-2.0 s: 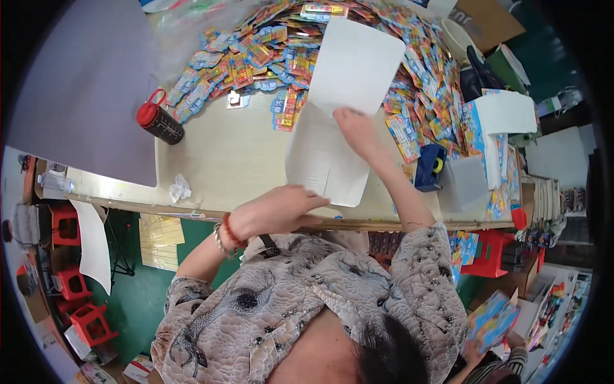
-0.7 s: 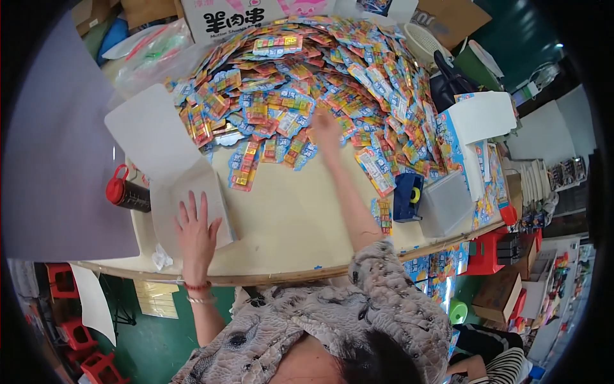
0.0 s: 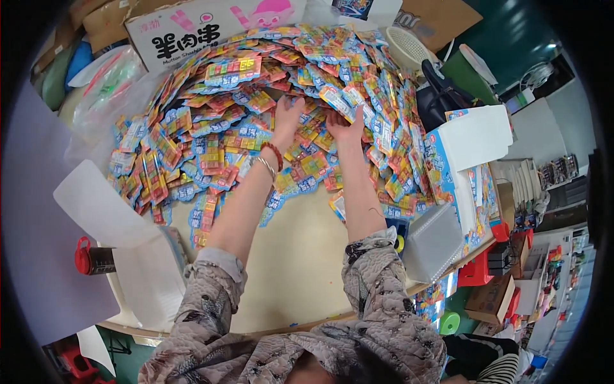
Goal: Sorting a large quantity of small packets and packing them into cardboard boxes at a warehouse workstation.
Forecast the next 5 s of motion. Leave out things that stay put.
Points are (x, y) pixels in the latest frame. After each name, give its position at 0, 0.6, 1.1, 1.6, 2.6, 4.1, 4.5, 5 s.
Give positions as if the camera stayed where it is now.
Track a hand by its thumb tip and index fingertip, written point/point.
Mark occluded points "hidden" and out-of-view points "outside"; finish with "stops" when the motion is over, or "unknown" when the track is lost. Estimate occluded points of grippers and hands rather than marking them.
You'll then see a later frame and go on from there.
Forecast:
stack of colorful candy packets: hidden hidden hidden (258, 156) (251, 210) (240, 221) (228, 245) (254, 277)
colorful candy packet: hidden (326, 93) (316, 118) (283, 203) (274, 314) stops
left hand: (303, 98)/(288, 96) (318, 72)/(295, 80) (303, 96)/(283, 94) (261, 170)/(237, 164) (241, 225)/(208, 214) (241, 233)/(219, 224) (240, 262)/(225, 243) (250, 288)/(248, 260)
right hand: (360, 105)/(343, 109) (347, 89)/(340, 88) (337, 111)/(338, 114) (307, 173)/(306, 168) (282, 247)/(300, 221) (278, 222)/(307, 196) (280, 237)/(287, 213) (279, 265)/(277, 238)

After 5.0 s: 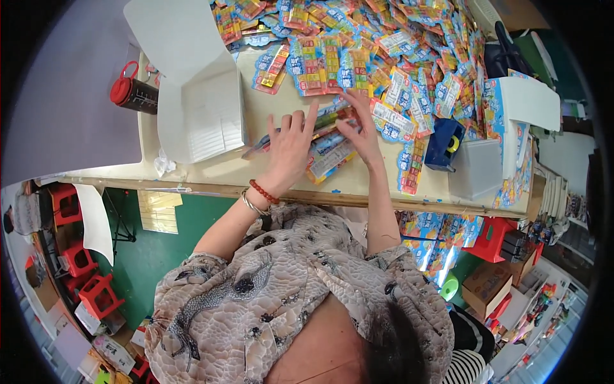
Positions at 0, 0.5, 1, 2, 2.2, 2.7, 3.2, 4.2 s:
stack of colorful candy packets: (312, 127) (305, 130) (310, 129) (312, 136) (319, 131) (313, 130) (316, 134) (317, 113)
left hand: (301, 141)/(315, 101) (301, 148)/(305, 98) (303, 147)/(304, 102) (321, 148)/(333, 131) (316, 142)/(331, 111) (319, 134)/(335, 102) (332, 132)/(333, 108) (303, 127)/(295, 82)
right hand: (342, 119)/(345, 94) (337, 140)/(341, 91) (357, 117)/(357, 108) (291, 76)/(309, 84) (270, 85)/(295, 93) (291, 103)/(303, 102) (265, 119)/(269, 115) (339, 129)/(343, 101)

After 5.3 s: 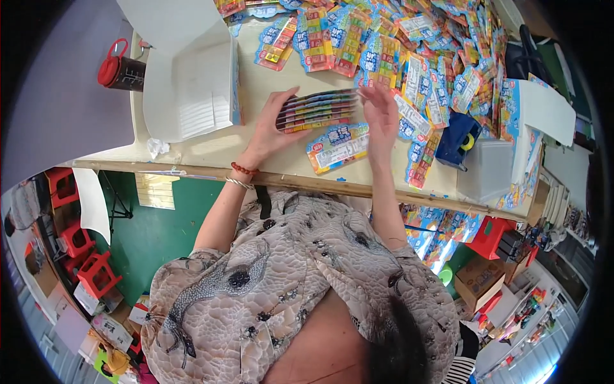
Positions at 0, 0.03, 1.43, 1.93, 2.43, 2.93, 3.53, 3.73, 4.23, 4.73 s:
stack of colorful candy packets: (318, 109) (314, 109) (318, 124) (315, 130) (315, 132) stops
left hand: (309, 131)/(292, 84) (307, 131)/(293, 87) (303, 147)/(284, 85) (297, 152)/(284, 97) (297, 153)/(284, 96) (297, 153)/(281, 93) (297, 152)/(276, 91) (298, 153)/(274, 92) (301, 158)/(279, 94) (301, 157)/(289, 103)
right hand: (369, 113)/(376, 84) (366, 115)/(378, 88) (370, 122)/(353, 104) (365, 128)/(353, 111) (355, 140)/(353, 116) (353, 139)/(351, 119) stops

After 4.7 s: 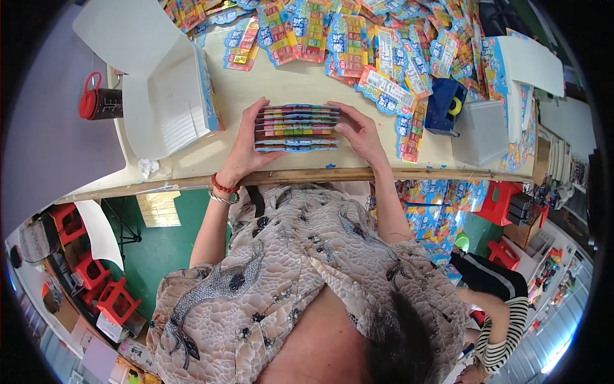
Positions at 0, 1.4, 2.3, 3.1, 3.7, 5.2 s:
stack of colorful candy packets: (297, 128) (296, 126) (298, 126) (301, 126) (302, 129) (194, 109)
colorful candy packet: (386, 92) (383, 87) (321, 85) hidden hidden hidden
left hand: (287, 151)/(265, 99) (283, 145)/(268, 107) (292, 148)/(278, 100) (293, 151)/(275, 101) (296, 154)/(271, 89) (200, 135)/(173, 89)
right hand: (334, 126)/(330, 105) (396, 109)/(397, 91) (339, 90)/(345, 65) (274, 22)/(264, 2) (331, 129)/(322, 98) (235, 110)/(206, 65)

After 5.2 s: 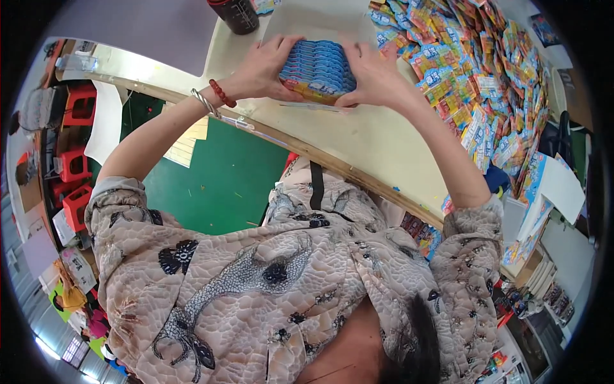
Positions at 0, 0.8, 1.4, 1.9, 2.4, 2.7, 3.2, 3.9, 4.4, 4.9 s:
stack of colorful candy packets: (317, 71) (315, 72) (319, 76) (326, 84) (319, 69) stops
stack of colorful candy packets: hidden hidden hidden hidden hidden hidden (439, 104) (449, 119) (431, 138) (437, 86)
left hand: (299, 96)/(305, 40) (306, 89)/(299, 41) (295, 95)/(299, 56) (294, 118)/(296, 49) (276, 96)/(292, 36) (289, 96)/(299, 26) (433, 120)/(427, 58) (417, 78)/(398, 43) (430, 85)/(423, 67) (437, 79)/(420, 52)
right hand: (345, 96)/(347, 42) (345, 78)/(339, 74) (332, 86)/(326, 82) (354, 76)/(365, 60) (367, 49)/(370, 46) (419, 91)/(427, 78) (446, 96)/(465, 74) (462, 124)/(474, 110) (446, 143)/(456, 131) (451, 94)/(460, 79)

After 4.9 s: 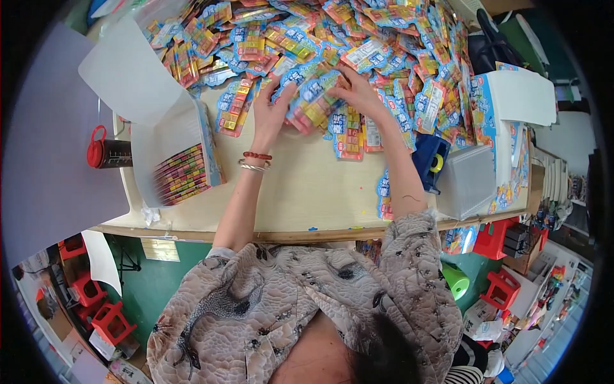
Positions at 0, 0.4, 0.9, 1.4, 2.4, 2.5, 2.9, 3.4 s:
stack of colorful candy packets: (312, 98) (315, 115) (311, 165) (299, 169) (303, 177) (296, 171) (290, 186) (292, 180)
left hand: (303, 95)/(279, 77) (308, 137)/(291, 104) (288, 187)/(290, 154) (297, 192)/(254, 139) (286, 209)/(278, 179) (280, 205)/(269, 174) (281, 206)/(264, 163) (284, 201)/(268, 164)
right hand: (331, 95)/(335, 71) (348, 115)/(352, 93) (324, 115)/(325, 85) (332, 141)/(320, 141) (322, 167)/(326, 152) (319, 176)/(318, 163) (378, 138)/(392, 114) (390, 138)/(363, 123)

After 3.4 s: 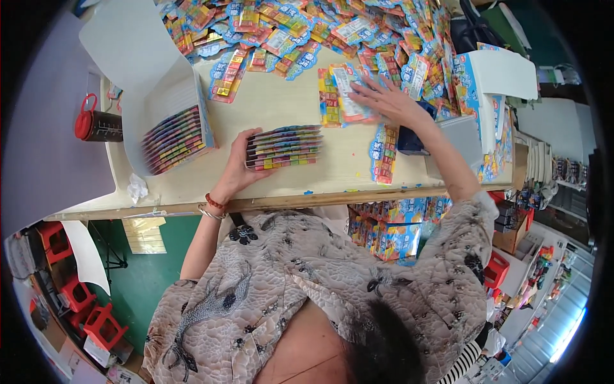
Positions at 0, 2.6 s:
left hand: (276, 170)/(259, 133) (275, 186)/(232, 122)
right hand: (376, 107)/(351, 92) (313, 143)/(311, 121)

